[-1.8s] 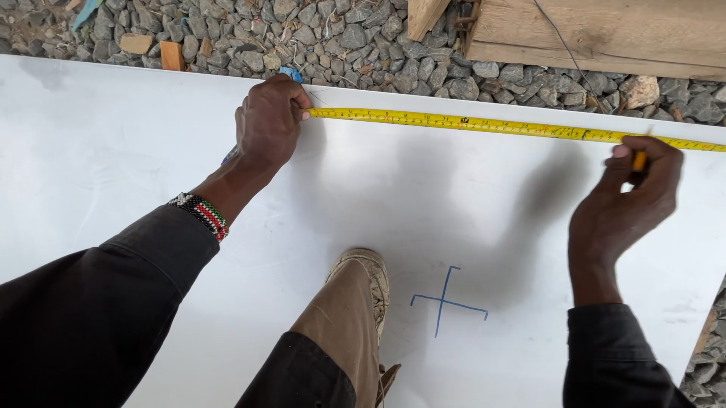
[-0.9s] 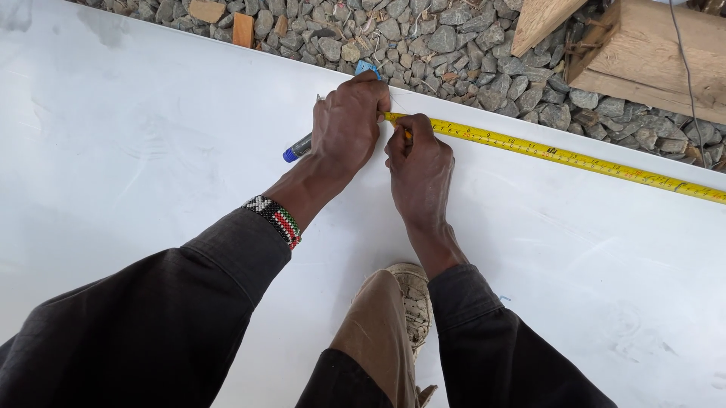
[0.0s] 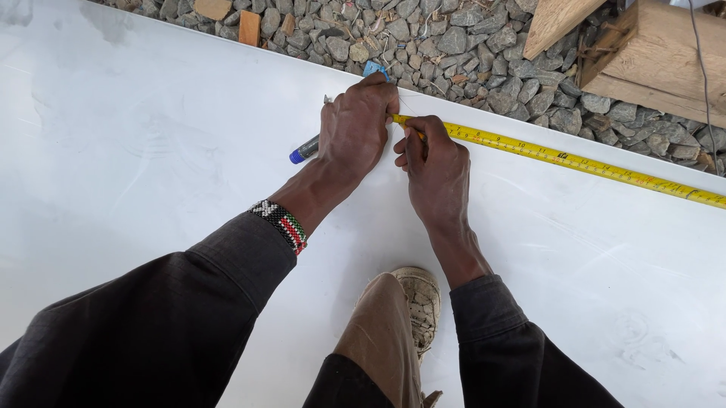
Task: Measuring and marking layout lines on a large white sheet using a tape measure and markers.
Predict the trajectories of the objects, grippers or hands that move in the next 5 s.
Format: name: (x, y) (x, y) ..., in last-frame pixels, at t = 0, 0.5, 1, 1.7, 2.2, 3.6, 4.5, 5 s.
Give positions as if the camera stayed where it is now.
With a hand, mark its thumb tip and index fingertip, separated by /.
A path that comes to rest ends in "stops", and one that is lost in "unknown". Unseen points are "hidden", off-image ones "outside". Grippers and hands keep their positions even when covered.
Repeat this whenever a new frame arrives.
yellow tape measure: (563, 158) (564, 157) (563, 156) (561, 155) (565, 157) (547, 152) (551, 153) (556, 158)
yellow pencil: (420, 136) (426, 141) (419, 136) (415, 138) (440, 128) (408, 131) (414, 130) (432, 142)
left hand: (370, 120)/(386, 120) (366, 120)/(385, 121) (366, 120)/(388, 120) (369, 121)/(385, 121) (370, 117)/(387, 120) (374, 110)/(390, 115) (381, 110)/(390, 117) (371, 107)/(391, 118)
right hand: (410, 130)/(405, 130) (423, 143)/(415, 153) (410, 131)/(407, 129) (410, 144)/(410, 151) (431, 127)/(419, 123) (404, 127)/(402, 126) (405, 125)/(401, 128) (429, 153)/(423, 164)

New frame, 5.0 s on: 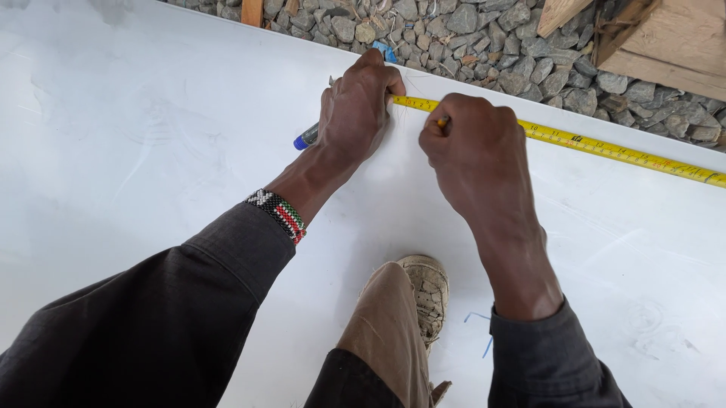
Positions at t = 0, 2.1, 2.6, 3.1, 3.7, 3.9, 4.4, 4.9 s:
yellow tape measure: (569, 139) outside (439, 199) outside outside outside outside outside
blue-capped marker: (307, 137) hidden hidden hidden (183, 151) (241, 171) (450, 115) (439, 106)
yellow pencil: (441, 122) hidden hidden hidden outside outside outside outside
right hand: (439, 134)/(432, 145) outside unknown

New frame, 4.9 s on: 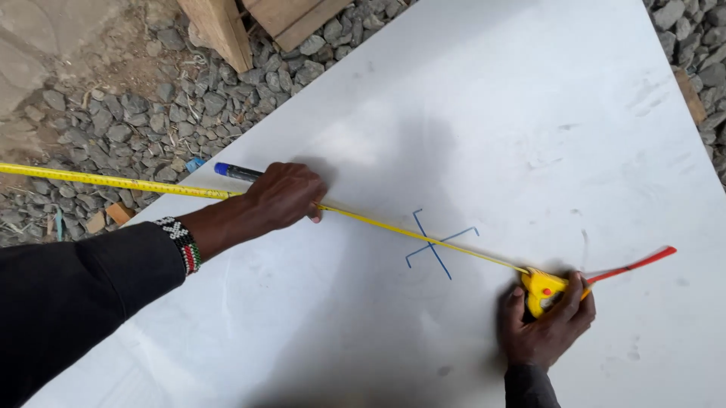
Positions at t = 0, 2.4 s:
yellow tape measure: (543, 291) outside
blue-capped marker: (238, 172) (274, 365)
left hand: (313, 216)/(301, 206) (334, 384)/(332, 393)
right hand: (522, 293)/(578, 274) outside

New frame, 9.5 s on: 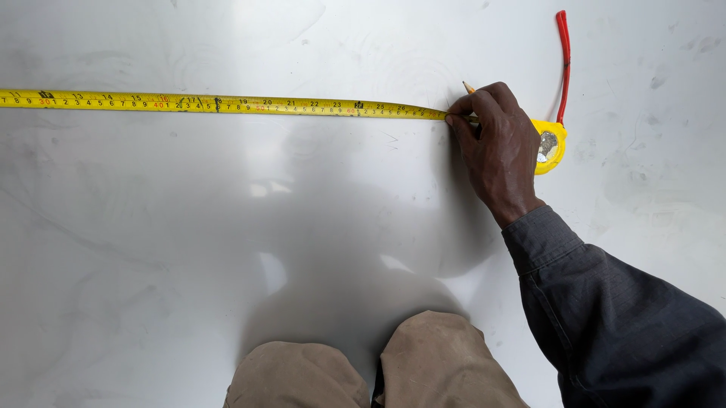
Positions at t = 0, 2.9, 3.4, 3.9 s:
yellow tape measure: (547, 146) (539, 140) (560, 134) (525, 157)
yellow pencil: (470, 91) (466, 83) (509, 90) (563, 119)
left hand: (47, 84)/(55, 82) outside unknown
right hand: (453, 117)/(455, 114) (452, 111)/(451, 108) (481, 120)/(484, 103) (491, 169)/(538, 120)

